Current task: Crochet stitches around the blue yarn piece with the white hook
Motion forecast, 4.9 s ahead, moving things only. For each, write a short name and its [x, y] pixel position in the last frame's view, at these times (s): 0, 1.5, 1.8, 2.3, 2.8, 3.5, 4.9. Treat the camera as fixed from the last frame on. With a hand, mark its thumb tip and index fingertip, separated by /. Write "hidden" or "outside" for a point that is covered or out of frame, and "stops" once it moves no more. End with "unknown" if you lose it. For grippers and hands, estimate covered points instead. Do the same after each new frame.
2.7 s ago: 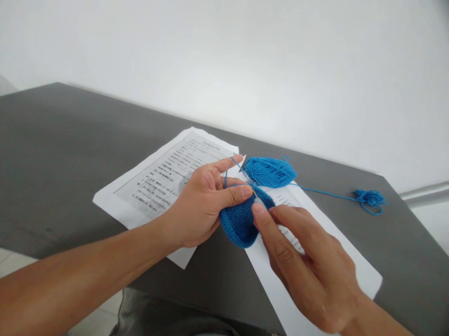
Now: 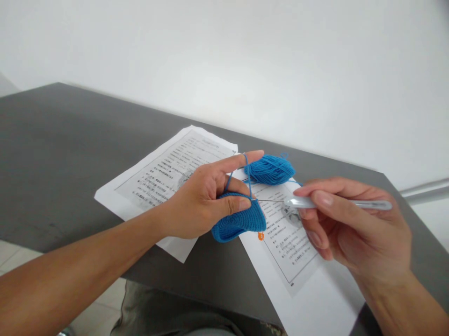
blue crocheted piece: [240, 219] [238, 216] [237, 215] [238, 208] [235, 220] [231, 206] [224, 213]
white crochet hook: [323, 203] [293, 234] [273, 226] [272, 223] [276, 217] [297, 223] [313, 236]
left hand: [259, 200]/[259, 154] [269, 194]/[243, 135] [271, 185]/[246, 137] [264, 186]/[233, 134] [264, 186]/[259, 134] [255, 179]/[245, 142] [250, 200]/[255, 160]
right hand: [314, 192]/[302, 190] [266, 221]/[258, 196] [261, 223]/[254, 194] [258, 217]/[254, 182] [266, 227]/[261, 205] [277, 216]/[263, 202] [282, 222]/[271, 217]

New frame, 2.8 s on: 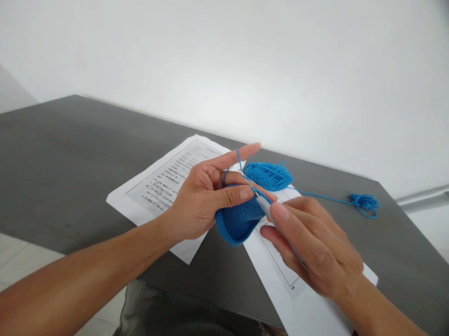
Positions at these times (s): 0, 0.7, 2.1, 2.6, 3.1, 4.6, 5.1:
blue crocheted piece: [239, 220] [235, 209] [229, 216] [227, 222] [226, 224] [250, 228] [248, 228]
white crochet hook: [275, 217] [293, 222] [307, 234] [322, 231] [324, 234] [290, 205] [314, 215]
left hand: [264, 190]/[260, 146] [257, 185]/[247, 152] [252, 203]/[256, 168] [251, 213]/[263, 181] [249, 215]/[262, 193] [274, 220]/[257, 167] [271, 221]/[255, 167]
right hand: [267, 227]/[262, 206] [276, 218]/[264, 204] [281, 224]/[271, 217] [285, 222]/[282, 213] [287, 230]/[287, 217] [290, 205]/[283, 196] [297, 210]/[291, 200]

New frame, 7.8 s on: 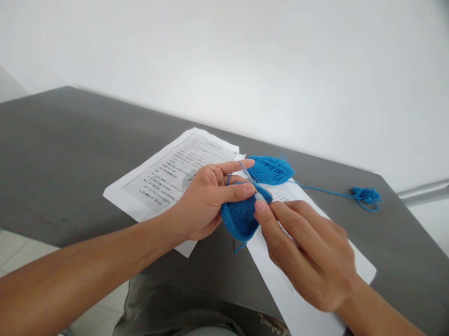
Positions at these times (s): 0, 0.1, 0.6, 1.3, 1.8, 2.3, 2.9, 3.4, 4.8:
blue crocheted piece: [243, 216] [242, 214] [240, 214] [237, 208] [234, 204] [232, 206] [243, 207] [241, 208] [231, 208]
white crochet hook: [260, 199] [259, 198] [258, 198] [256, 200] [259, 207] [311, 226] [286, 207] [273, 224] [307, 220]
left hand: [275, 189]/[257, 163] [275, 189]/[255, 163] [270, 191]/[256, 164] [262, 192]/[250, 157] [252, 191]/[248, 158] [250, 194]/[257, 167] [258, 185]/[250, 158] [262, 186]/[253, 159] [258, 196]/[258, 175]
right hand: [269, 229]/[254, 209] [266, 227]/[254, 206] [269, 228]/[249, 210] [263, 221]/[249, 209] [271, 233]/[254, 220] [281, 214]/[275, 213] [267, 194]/[263, 187] [256, 206]/[250, 198] [287, 215]/[274, 210]

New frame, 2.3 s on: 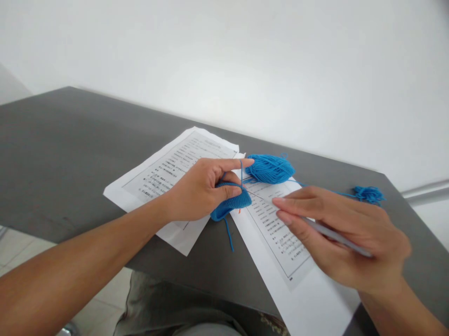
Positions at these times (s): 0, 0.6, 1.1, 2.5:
blue crocheted piece: [231, 203] [242, 205] [240, 206] [229, 206]
white crochet hook: [309, 223] [284, 204] [271, 221] [305, 217]
left hand: [248, 192]/[256, 165] [256, 182]/[249, 156] [260, 183]/[251, 157] [256, 192]/[257, 172]
right hand: [279, 211]/[273, 210] [265, 191]/[261, 184] [254, 203]/[248, 195] [285, 213]/[271, 206]

